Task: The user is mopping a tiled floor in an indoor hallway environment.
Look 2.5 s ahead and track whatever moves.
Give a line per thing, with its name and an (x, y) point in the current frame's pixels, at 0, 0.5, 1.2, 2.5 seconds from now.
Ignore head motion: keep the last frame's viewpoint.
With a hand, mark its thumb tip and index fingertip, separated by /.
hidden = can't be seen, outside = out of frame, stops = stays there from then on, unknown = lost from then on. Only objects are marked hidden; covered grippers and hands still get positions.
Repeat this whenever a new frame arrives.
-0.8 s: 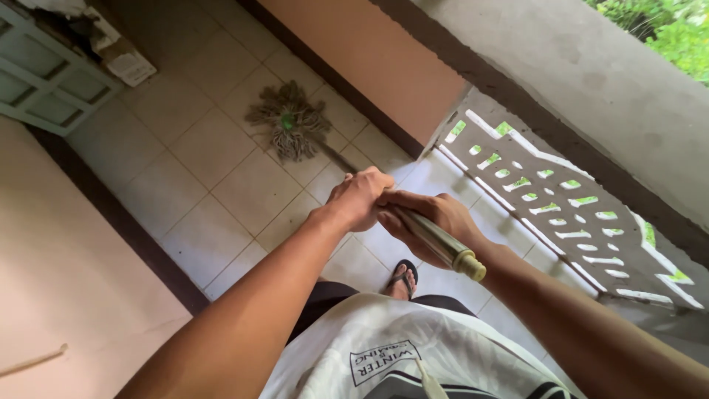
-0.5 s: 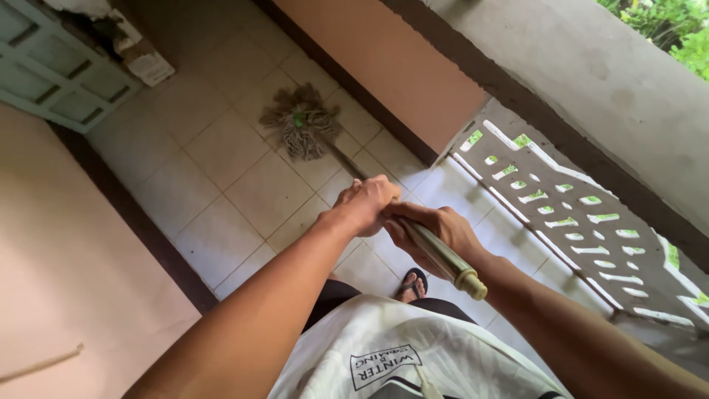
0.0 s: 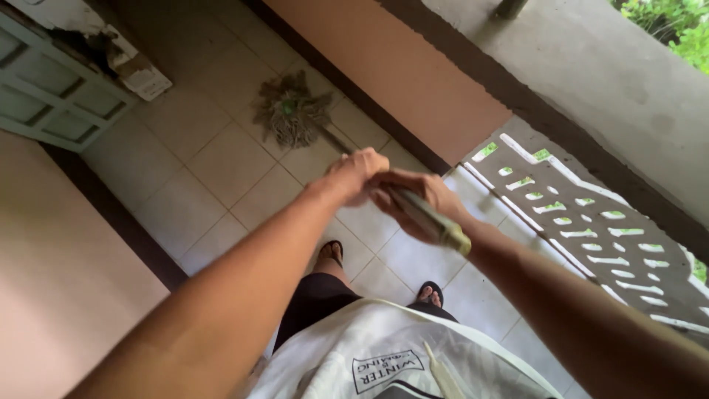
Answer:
string mop with long handle: (338, 144) (337, 143) (351, 198) (336, 150)
left hand: (375, 186)/(379, 177) (362, 176)/(368, 177) (386, 244)/(387, 229) (359, 183)/(359, 180)
right hand: (375, 201)/(375, 191) (364, 201)/(360, 185) (384, 276)/(379, 253) (352, 210)/(352, 195)

